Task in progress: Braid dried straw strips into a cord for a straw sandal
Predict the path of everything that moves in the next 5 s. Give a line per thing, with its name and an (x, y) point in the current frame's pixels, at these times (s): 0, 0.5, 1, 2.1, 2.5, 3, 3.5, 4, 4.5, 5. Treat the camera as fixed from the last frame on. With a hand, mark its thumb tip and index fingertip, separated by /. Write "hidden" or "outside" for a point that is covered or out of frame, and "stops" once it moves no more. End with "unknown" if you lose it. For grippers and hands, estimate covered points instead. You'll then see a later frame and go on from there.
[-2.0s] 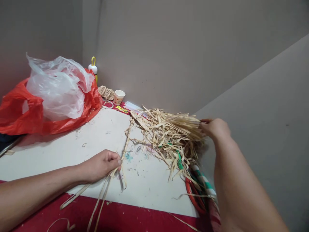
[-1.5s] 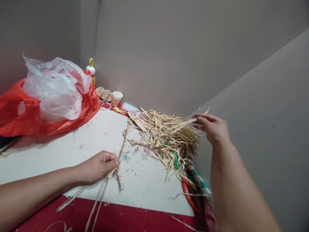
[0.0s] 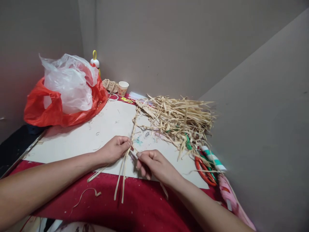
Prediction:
long dried straw strip: (152, 173) (140, 186) (141, 186) (145, 191) (151, 193) (161, 187) (157, 193) (161, 195) (160, 195) (152, 198)
left hand: (136, 143)/(130, 151) (136, 144)/(133, 152) (137, 144)/(134, 153) (135, 149)/(136, 157) (133, 149)/(133, 156) (132, 149)/(129, 156) (131, 151)/(129, 158) (132, 154)/(128, 157) (131, 162)/(132, 157) (138, 179)/(137, 174)
right hand: (136, 153)/(138, 169) (138, 153)/(141, 157) (135, 146)/(128, 146) (134, 148)/(136, 157) (134, 148)/(135, 157) (133, 147)/(139, 154) (134, 152)/(138, 159) (134, 151)/(141, 161) (133, 147)/(141, 161) (134, 147)/(135, 157)

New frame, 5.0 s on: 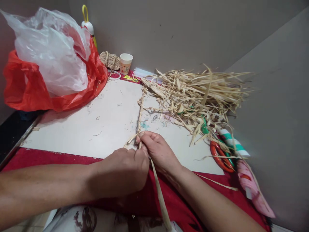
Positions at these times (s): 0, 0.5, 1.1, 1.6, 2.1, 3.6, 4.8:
long dried straw strip: (159, 188) (165, 185) (165, 175) (177, 171) hidden hidden hidden
left hand: (143, 167)/(142, 162) (145, 134)/(144, 139) (141, 134)/(140, 144) (141, 134)/(136, 142) (142, 135)/(139, 144) (136, 140)/(138, 147) (142, 154)/(145, 146)
right hand: (138, 132)/(139, 143) (138, 132)/(144, 143) (139, 136)/(141, 146) (144, 138)/(148, 147) (138, 143)/(142, 155) (138, 135)/(143, 147) (135, 142)/(140, 151)

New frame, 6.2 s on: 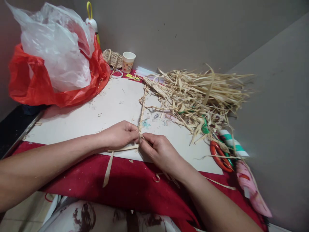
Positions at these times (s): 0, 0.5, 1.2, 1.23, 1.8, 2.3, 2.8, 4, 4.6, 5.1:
left hand: (139, 138)/(137, 144) (142, 136)/(143, 143) (142, 137)/(141, 145) (143, 137)/(141, 145) (147, 133)/(145, 142) (142, 136)/(141, 145) (137, 138)/(134, 146) (136, 133)/(132, 139) (137, 136)/(137, 147) (142, 140)/(138, 146)
right hand: (141, 141)/(142, 149) (143, 142)/(144, 147) (137, 151)/(140, 159) (135, 152)/(138, 159) (154, 130)/(151, 133) (139, 135)/(143, 143) (138, 136)/(147, 147) (137, 138)/(137, 146) (138, 139)/(137, 146) (138, 142)/(142, 150)

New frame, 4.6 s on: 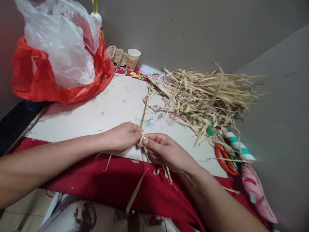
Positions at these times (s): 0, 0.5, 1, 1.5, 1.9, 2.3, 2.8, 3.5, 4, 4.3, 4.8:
left hand: (141, 136)/(141, 147) (146, 140)/(142, 147) (143, 140)/(141, 149) (147, 141)/(145, 150) (150, 141)/(144, 148) (147, 141)/(146, 151) (139, 145)/(134, 152) (147, 170)/(137, 178) (149, 145)/(146, 150) (143, 143)/(144, 152) (146, 140)/(144, 152)
right hand: (142, 140)/(141, 146) (143, 142)/(146, 151) (145, 142)/(146, 154) (140, 149)/(142, 158) (164, 133)/(166, 147) (143, 138)/(146, 153) (142, 141)/(146, 154) (141, 142)/(140, 149) (143, 142)/(145, 151) (144, 143)/(145, 152) (143, 146)/(144, 155)

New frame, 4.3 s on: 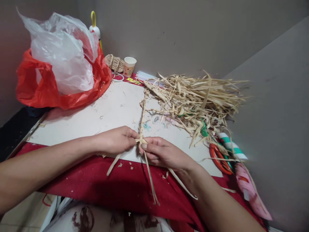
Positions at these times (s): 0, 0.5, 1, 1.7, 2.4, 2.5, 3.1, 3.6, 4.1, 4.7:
left hand: (140, 145)/(141, 153) (143, 142)/(141, 154) (141, 145)/(140, 155) (145, 145)/(140, 152) (142, 145)/(141, 154) (140, 144)/(138, 153) (135, 149)/(133, 152) (130, 168)/(137, 155) (136, 140)/(139, 145) (140, 145)/(138, 155)
right hand: (141, 145)/(142, 153) (140, 147)/(141, 156) (140, 148)/(140, 160) unknown

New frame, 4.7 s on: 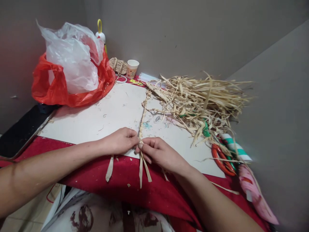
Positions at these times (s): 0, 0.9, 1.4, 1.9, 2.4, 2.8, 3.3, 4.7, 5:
left hand: (140, 141)/(139, 151) (143, 144)/(141, 149) (142, 143)/(137, 149) (144, 145)/(140, 148) (143, 145)/(140, 148) (136, 143)/(134, 150) (133, 150)/(131, 150) (138, 149)/(137, 154) (135, 146)/(137, 154)
right hand: (137, 145)/(136, 154) (142, 145)/(146, 155) (146, 152)/(150, 165) (136, 167)/(143, 177) (139, 139)/(141, 151) (138, 141)/(144, 153) (137, 142)/(147, 154) (136, 146)/(143, 153) (136, 147)/(138, 154)

